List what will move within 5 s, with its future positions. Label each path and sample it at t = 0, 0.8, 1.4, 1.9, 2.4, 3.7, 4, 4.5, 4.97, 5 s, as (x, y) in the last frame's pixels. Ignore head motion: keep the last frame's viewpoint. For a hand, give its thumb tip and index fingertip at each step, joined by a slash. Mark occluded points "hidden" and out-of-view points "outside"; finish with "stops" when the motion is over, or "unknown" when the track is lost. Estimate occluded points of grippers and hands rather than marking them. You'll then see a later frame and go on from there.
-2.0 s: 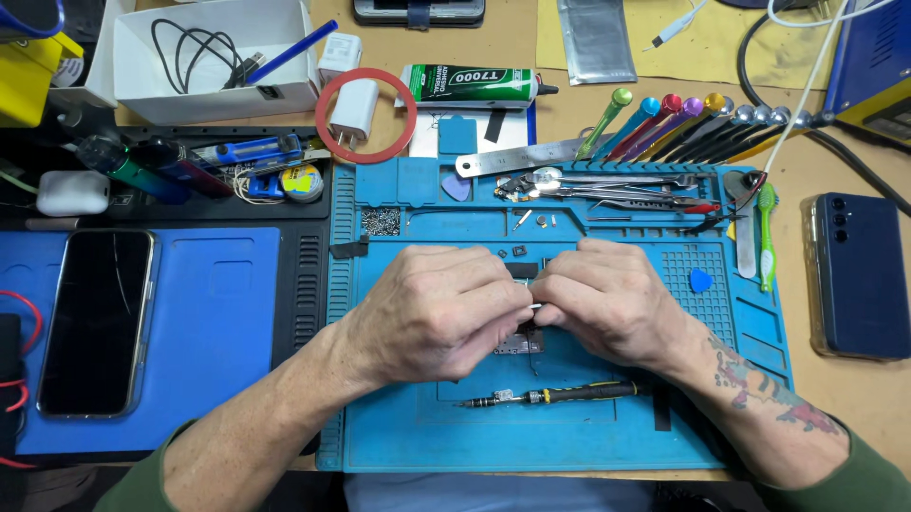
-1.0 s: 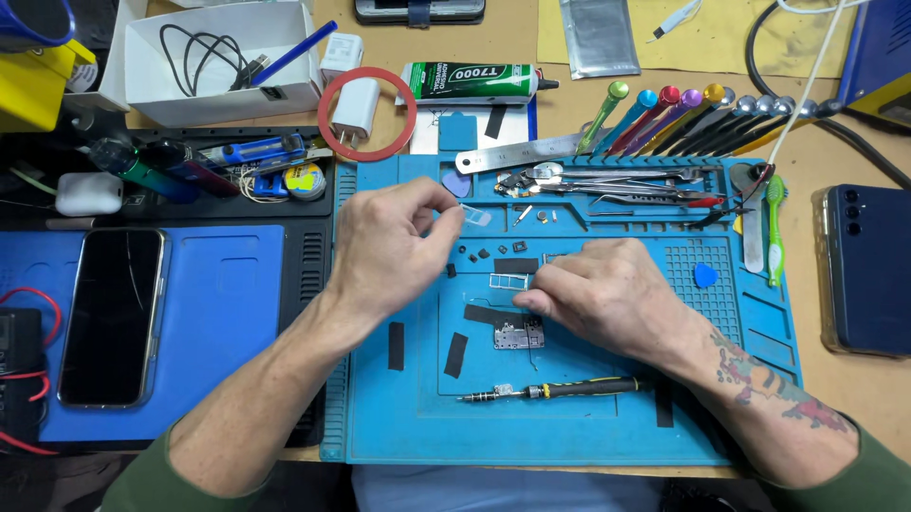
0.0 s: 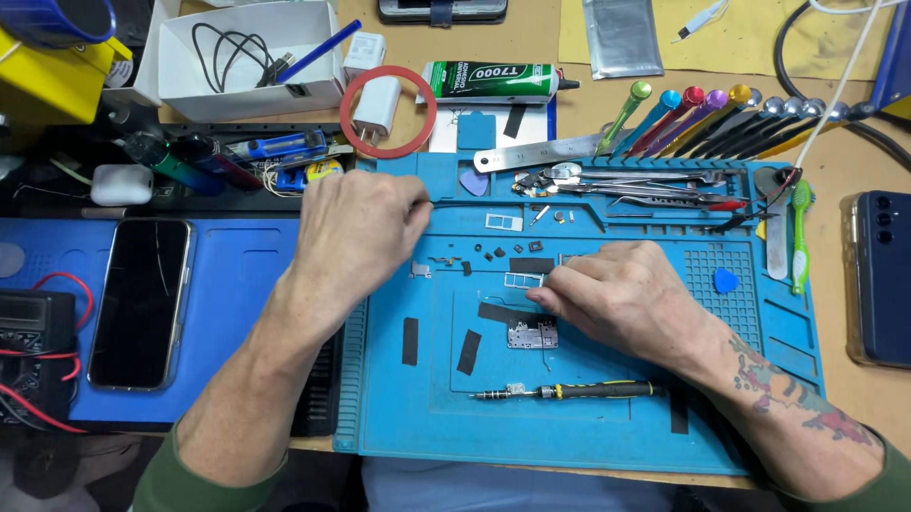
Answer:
blue compartment lid: (437, 175) (437, 175) (437, 175) (437, 175) (435, 168) (434, 124) stops
left hand: (409, 197)/(415, 203) (413, 213)/(412, 229) (413, 211)/(416, 216) (424, 212)/(416, 215) (445, 205)/(438, 218) (433, 182)/(433, 172) (483, 244)/(454, 242) (529, 308)/(486, 310) (526, 309)/(480, 320) (526, 309)/(480, 320)
right hand: (537, 285)/(556, 299) (534, 285)/(553, 299) (537, 284)/(552, 297) (541, 282)/(555, 296) (539, 283)/(555, 297) (535, 291)/(559, 293) (531, 305)/(573, 311) (537, 309)/(584, 323) stops

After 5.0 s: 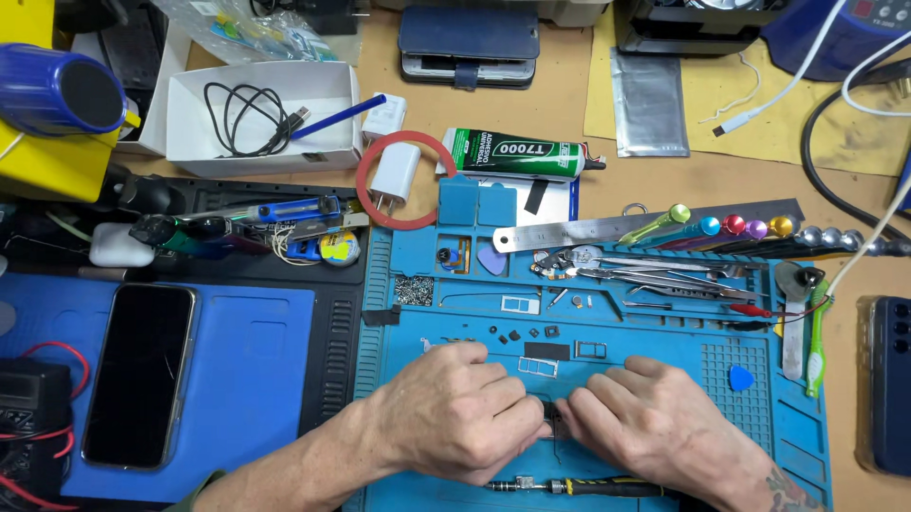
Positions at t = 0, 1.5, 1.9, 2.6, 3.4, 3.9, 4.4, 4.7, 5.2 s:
left hand: (546, 418)/(497, 423) (550, 399)/(505, 400) (553, 401)/(502, 401) (550, 389)/(523, 388) (525, 352)/(515, 359) (547, 395)/(546, 389) (552, 422)/(526, 409) (555, 420)/(531, 408) (546, 406)/(537, 396)
right hand: (557, 403)/(605, 426) (573, 389)/(613, 415) (572, 391)/(612, 419) (580, 387)/(599, 400) (585, 369)/(571, 364) (570, 390)/(596, 388) (597, 359)/(600, 382) (561, 397)/(604, 395) (584, 364)/(585, 353)

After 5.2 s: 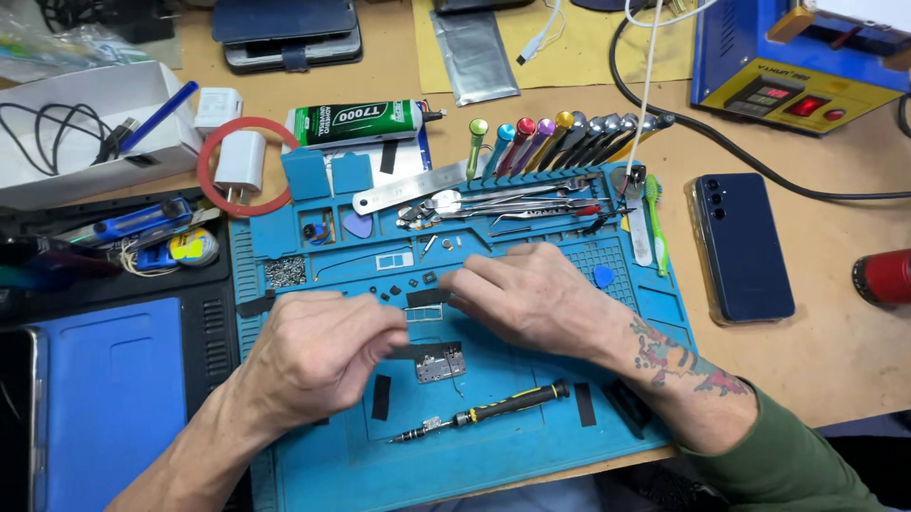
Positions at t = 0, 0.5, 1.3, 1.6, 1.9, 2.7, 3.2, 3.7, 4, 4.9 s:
dark SIM tray: (468, 285) (468, 285) (468, 285) (468, 285) (468, 285) (469, 286) (469, 287) (474, 277) (481, 285) (483, 275)
left hand: (404, 332)/(400, 330) (415, 355)/(395, 361) (405, 346)/(392, 342) (385, 337)/(385, 330) (403, 329)/(400, 332) (443, 293)/(445, 295) (406, 300)/(406, 297) (406, 305)/(408, 307) (370, 269)/(371, 269) (283, 252)/(286, 254)
right hand: (450, 294)/(449, 285) (436, 326)/(459, 313) (453, 326)/(454, 328) (449, 372)/(459, 339) (468, 304)/(470, 314) (486, 279)/(487, 283) (482, 285)/(478, 283) (487, 269)/(478, 276) (481, 280)/(493, 285) (640, 293)/(632, 274)

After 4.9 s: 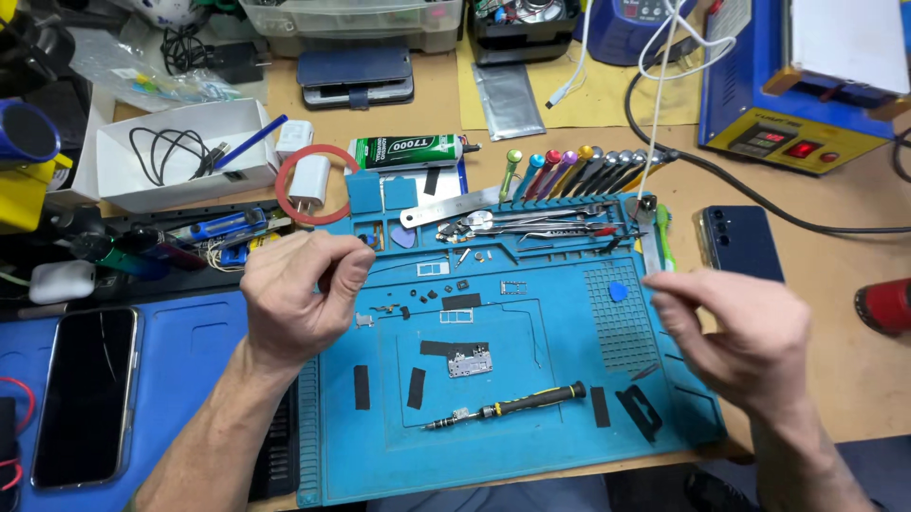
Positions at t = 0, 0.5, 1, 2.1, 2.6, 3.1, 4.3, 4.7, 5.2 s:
long steel ruler: (524, 191) (535, 194) (538, 137) (621, 292) (741, 320) (701, 322) (686, 292) stops
green toothbrush: (665, 236) (665, 236) (665, 236) (665, 236) (665, 236) (665, 236) (616, 396) (376, 368) (353, 387)
left hand: (364, 251)/(362, 255) (417, 223)/(421, 219) (409, 152)/(411, 153) (286, 182)/(391, 112) (727, 179)/(739, 187) (674, 189)/(684, 195) (622, 401)/(625, 381) (393, 378)/(378, 364) (380, 389)/(377, 367)
right hand: (653, 301)/(646, 285) (620, 356)/(615, 337) (636, 354)/(632, 341) (778, 436)/(751, 341) (760, 445)/(770, 425) (744, 408)/(747, 383) (604, 415)/(584, 392) (527, 424)/(525, 395) (475, 375)/(482, 353)

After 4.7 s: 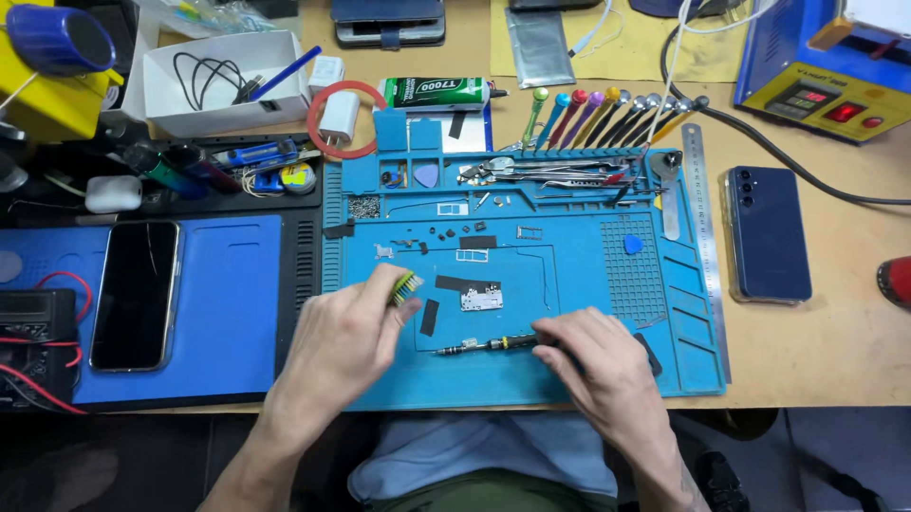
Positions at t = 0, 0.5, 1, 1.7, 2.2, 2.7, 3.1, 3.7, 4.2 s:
green toothbrush: (399, 292) (377, 308) (355, 323) stops
small circuit board: (481, 297) (484, 297) (449, 256) (415, 209) stops
left hand: (414, 301)/(401, 287) (401, 311)/(400, 290) (424, 242)/(427, 254) (401, 202)/(388, 197) (385, 252)/(366, 249) (442, 216)/(421, 223) (522, 187)/(512, 198) (506, 173)/(510, 187) (413, 252)/(393, 244)
right hand: (538, 352)/(538, 328) (491, 310)/(499, 289) (496, 296)/(497, 261) (503, 311)/(505, 297) (505, 312)/(506, 301) stops

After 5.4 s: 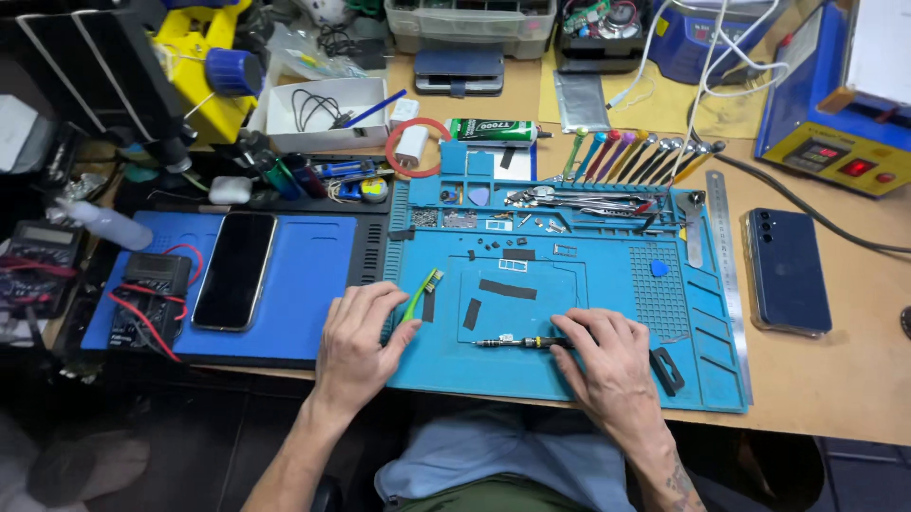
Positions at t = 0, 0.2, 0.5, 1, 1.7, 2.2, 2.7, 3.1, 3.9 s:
flat phone part with yellow tape: hidden hidden hidden hidden (530, 281) (555, 346) (738, 287) (743, 276) (705, 290)
left hand: (418, 321)/(406, 299) (418, 317)/(406, 300) (412, 315)/(398, 311) (342, 181)/(347, 185) (494, 284)/(488, 293) (550, 311)/(535, 319) (447, 298)/(449, 295) (399, 298)/(398, 302) (406, 299)/(407, 304)
right hand: (553, 346)/(556, 320) (553, 348)/(553, 323) (554, 347)/(553, 329) (573, 338)/(570, 327) (554, 340)/(555, 323) (580, 333)/(574, 329) (774, 283)/(771, 278) (725, 294)/(728, 294) (721, 299)/(710, 291)

